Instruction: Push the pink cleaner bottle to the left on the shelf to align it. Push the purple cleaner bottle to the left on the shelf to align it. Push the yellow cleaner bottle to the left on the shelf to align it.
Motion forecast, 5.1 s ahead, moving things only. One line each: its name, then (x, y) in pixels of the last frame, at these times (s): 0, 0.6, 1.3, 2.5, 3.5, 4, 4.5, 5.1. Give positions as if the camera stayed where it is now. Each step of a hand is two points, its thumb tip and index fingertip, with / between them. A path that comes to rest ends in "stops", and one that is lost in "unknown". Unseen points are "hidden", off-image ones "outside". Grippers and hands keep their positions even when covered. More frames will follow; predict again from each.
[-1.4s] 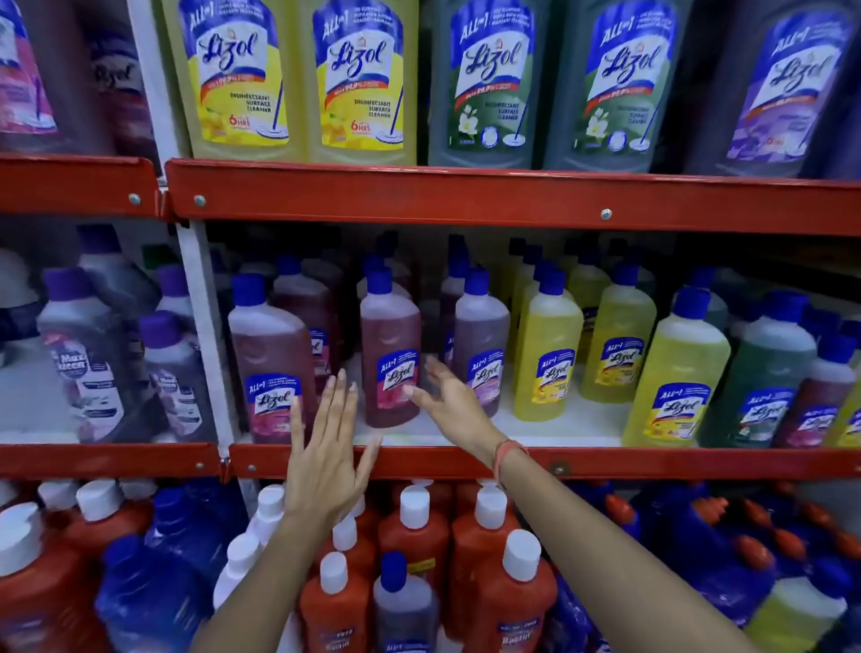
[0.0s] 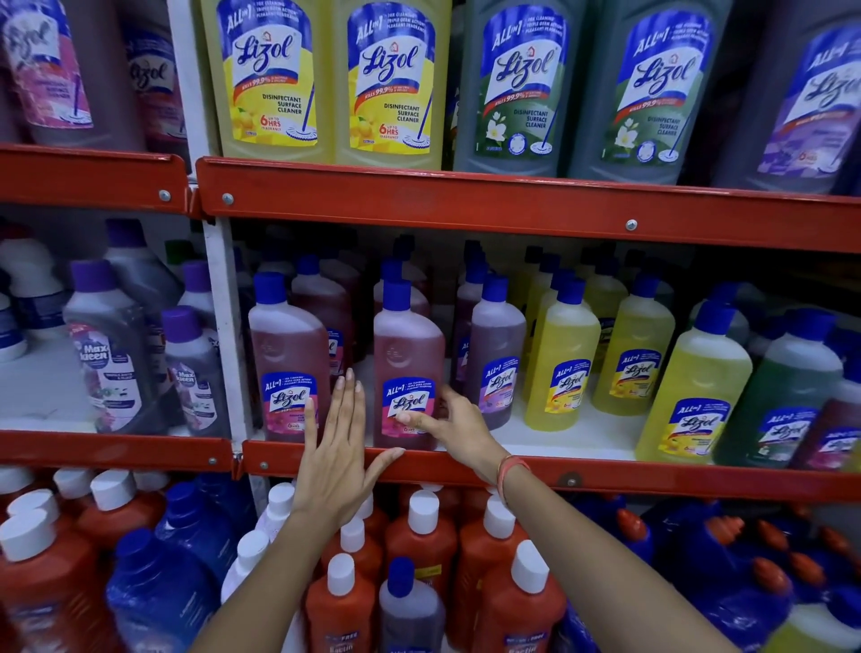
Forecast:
purple Lizol cleaner bottle: (495, 354) (495, 354) (495, 354) (492, 361) (494, 377) stops
left hand: (398, 443)/(355, 390) (397, 446)/(355, 391) (404, 453)/(359, 399) (384, 476)/(361, 438) (389, 477)/(357, 444) stops
right hand: (398, 415)/(417, 395) (399, 420)/(418, 397) (489, 392)/(511, 384) (477, 395)/(503, 376) (486, 421)/(504, 391) (558, 389)/(580, 382) (549, 380)/(570, 367) (560, 407)/(569, 387)

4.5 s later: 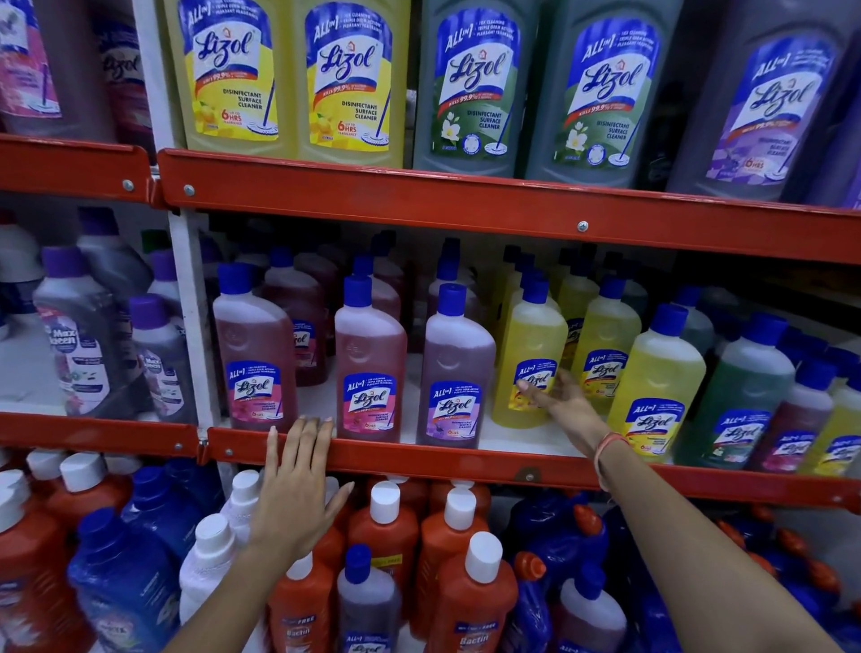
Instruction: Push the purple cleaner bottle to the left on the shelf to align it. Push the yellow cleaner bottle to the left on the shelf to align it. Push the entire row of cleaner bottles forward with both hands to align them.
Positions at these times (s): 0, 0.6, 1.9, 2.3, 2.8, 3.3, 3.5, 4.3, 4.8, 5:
yellow Lizol cleaner bottle: (531, 357) (532, 369) (538, 378) stops
left hand: (352, 470)/(322, 431) (353, 470)/(320, 431) (300, 368)/(323, 368) (302, 382)/(340, 358) (288, 378)/(336, 369) (295, 370)/(326, 363) (289, 382)/(322, 385) (419, 373)/(431, 364) (427, 379)/(437, 376) (415, 394)/(425, 390)
right hand: (511, 377)/(538, 365) (522, 403)/(533, 385) (394, 387)/(407, 382) (376, 368)/(389, 384) (372, 368)/(383, 382) (366, 373)/(380, 383) (403, 396)/(384, 403) (472, 376)/(466, 380) (477, 377)/(467, 380) (526, 389)/(487, 400)

